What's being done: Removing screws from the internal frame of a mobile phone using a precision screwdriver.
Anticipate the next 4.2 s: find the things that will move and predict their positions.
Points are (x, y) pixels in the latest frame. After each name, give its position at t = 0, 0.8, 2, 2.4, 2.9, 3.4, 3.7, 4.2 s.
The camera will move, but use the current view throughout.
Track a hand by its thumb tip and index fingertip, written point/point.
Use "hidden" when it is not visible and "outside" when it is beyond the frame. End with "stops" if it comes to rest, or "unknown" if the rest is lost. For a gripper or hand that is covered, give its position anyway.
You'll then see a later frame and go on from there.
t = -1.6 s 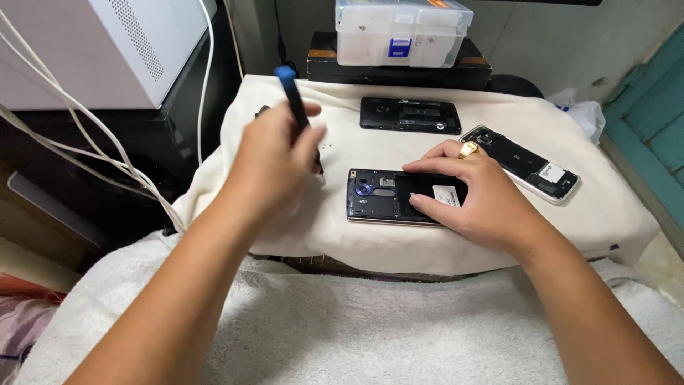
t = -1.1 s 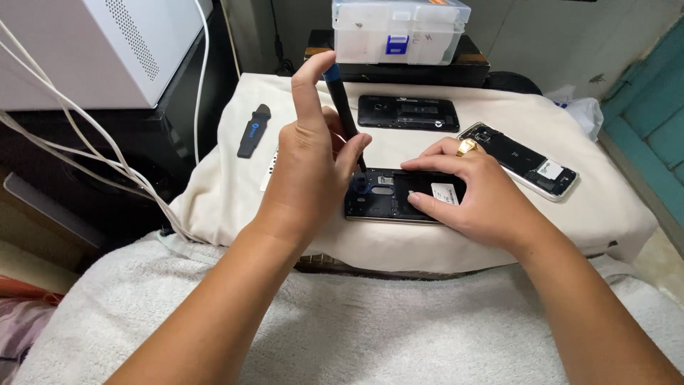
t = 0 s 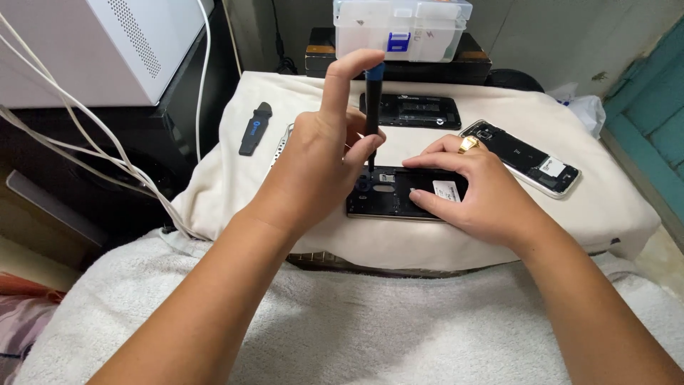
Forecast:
left hand: (372, 141)/(380, 62) (371, 142)/(389, 66) (375, 118)/(387, 72) (389, 125)/(370, 81) (382, 126)/(370, 82) (378, 127)/(368, 86) (378, 128)/(370, 86) (371, 140)/(369, 67)

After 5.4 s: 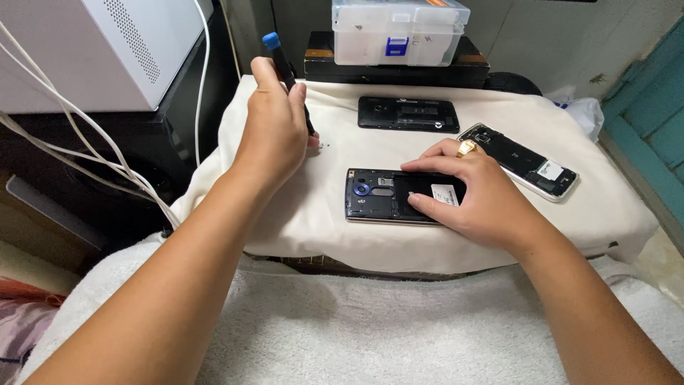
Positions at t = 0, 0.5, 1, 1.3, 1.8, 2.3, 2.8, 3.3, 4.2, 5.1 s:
black precision screwdriver with blue cap: (292, 86) (309, 99) (329, 139) (330, 143) (335, 144) (335, 145) (352, 147) stops
left hand: (300, 83)/(288, 87) (317, 102)/(286, 55) (337, 149)/(308, 81) (336, 154)/(313, 88) (342, 160)/(321, 91) (340, 161)/(321, 92) (353, 170)/(352, 101) (363, 157)/(349, 105) (355, 157)/(354, 105) (351, 153)/(352, 107)

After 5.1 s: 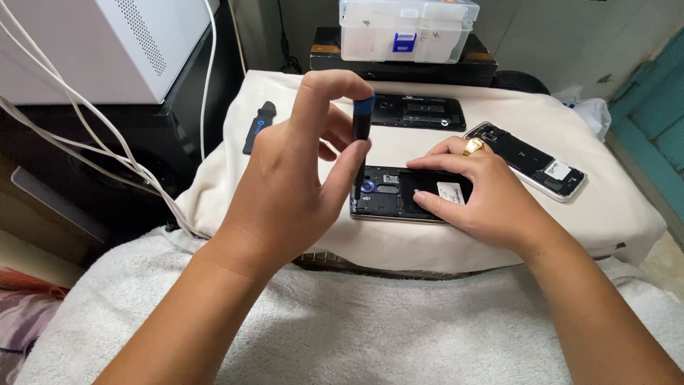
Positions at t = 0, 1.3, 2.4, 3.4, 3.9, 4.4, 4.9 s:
right hand: (416, 194)/(404, 169) (416, 195)/(405, 169) (413, 199)/(404, 171) (406, 213)/(405, 168) stops

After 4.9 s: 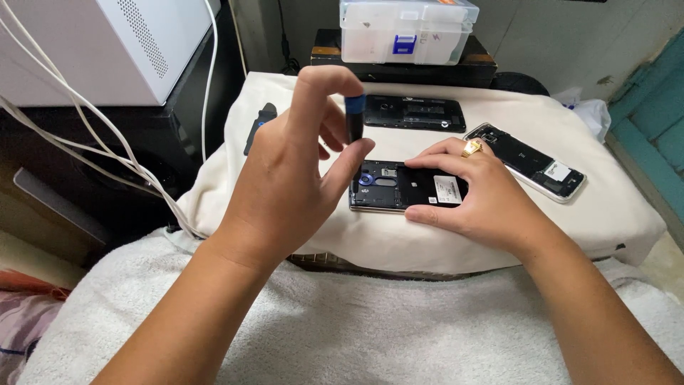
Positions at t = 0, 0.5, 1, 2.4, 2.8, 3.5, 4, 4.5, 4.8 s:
black precision screwdriver with blue cap: (355, 137) (309, 100) (297, 82) (335, 131) (350, 135) (358, 137) stops
left hand: (366, 145)/(353, 100) (328, 113)/(295, 59) (308, 82)/(295, 79) (350, 142)/(329, 120) (362, 160)/(345, 68) (358, 156)/(362, 88) (352, 156)/(355, 83) (353, 155)/(356, 88) (356, 156)/(362, 92)

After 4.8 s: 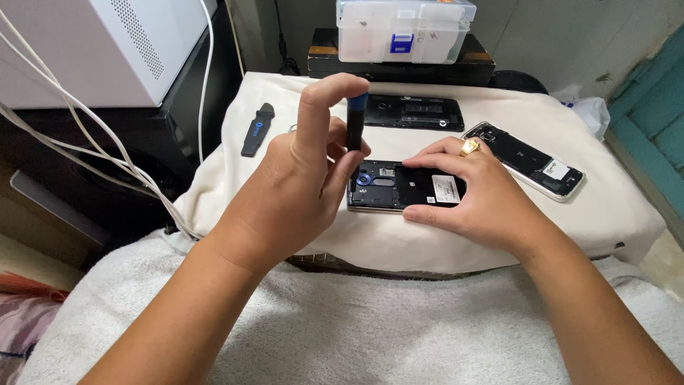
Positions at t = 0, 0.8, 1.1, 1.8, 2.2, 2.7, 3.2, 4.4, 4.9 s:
black precision screwdriver with blue cap: (354, 137) (348, 132) (343, 133) (346, 132) (356, 134) (356, 130) (357, 134) (349, 129) (321, 99)
left hand: (353, 156)/(358, 92) (349, 150)/(345, 87) (342, 152)/(337, 89) (345, 152)/(343, 89) (350, 154)/(358, 88) (355, 141)/(354, 89) (364, 148)/(357, 92) (354, 157)/(344, 80) (338, 114)/(293, 31)
right hand: (405, 214)/(402, 169) (405, 212)/(398, 182) stops

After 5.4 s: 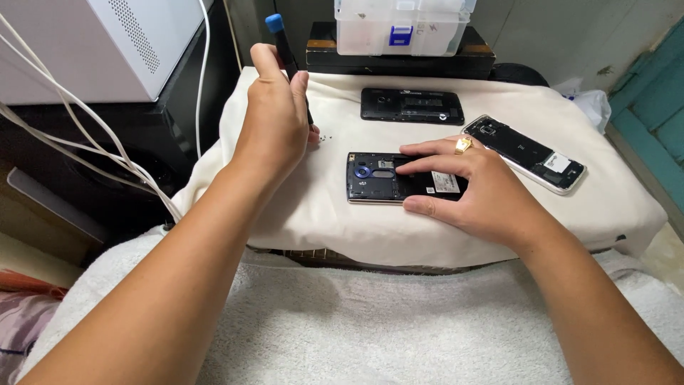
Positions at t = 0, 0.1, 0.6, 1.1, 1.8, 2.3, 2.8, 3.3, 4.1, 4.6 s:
black precision screwdriver with blue cap: (293, 73) (291, 72) (277, 69) (283, 84) (234, 59) (347, 111) (382, 130) (398, 130) (410, 131) (411, 132)
left hand: (300, 73)/(288, 73) (298, 73)/(287, 69) (287, 71)/(273, 68) (291, 81)/(278, 80) (244, 56)/(227, 60) (365, 125)/(326, 54) (395, 147)/(373, 77) (405, 151)/(401, 73) (408, 139)/(421, 83) (416, 140)/(420, 88)

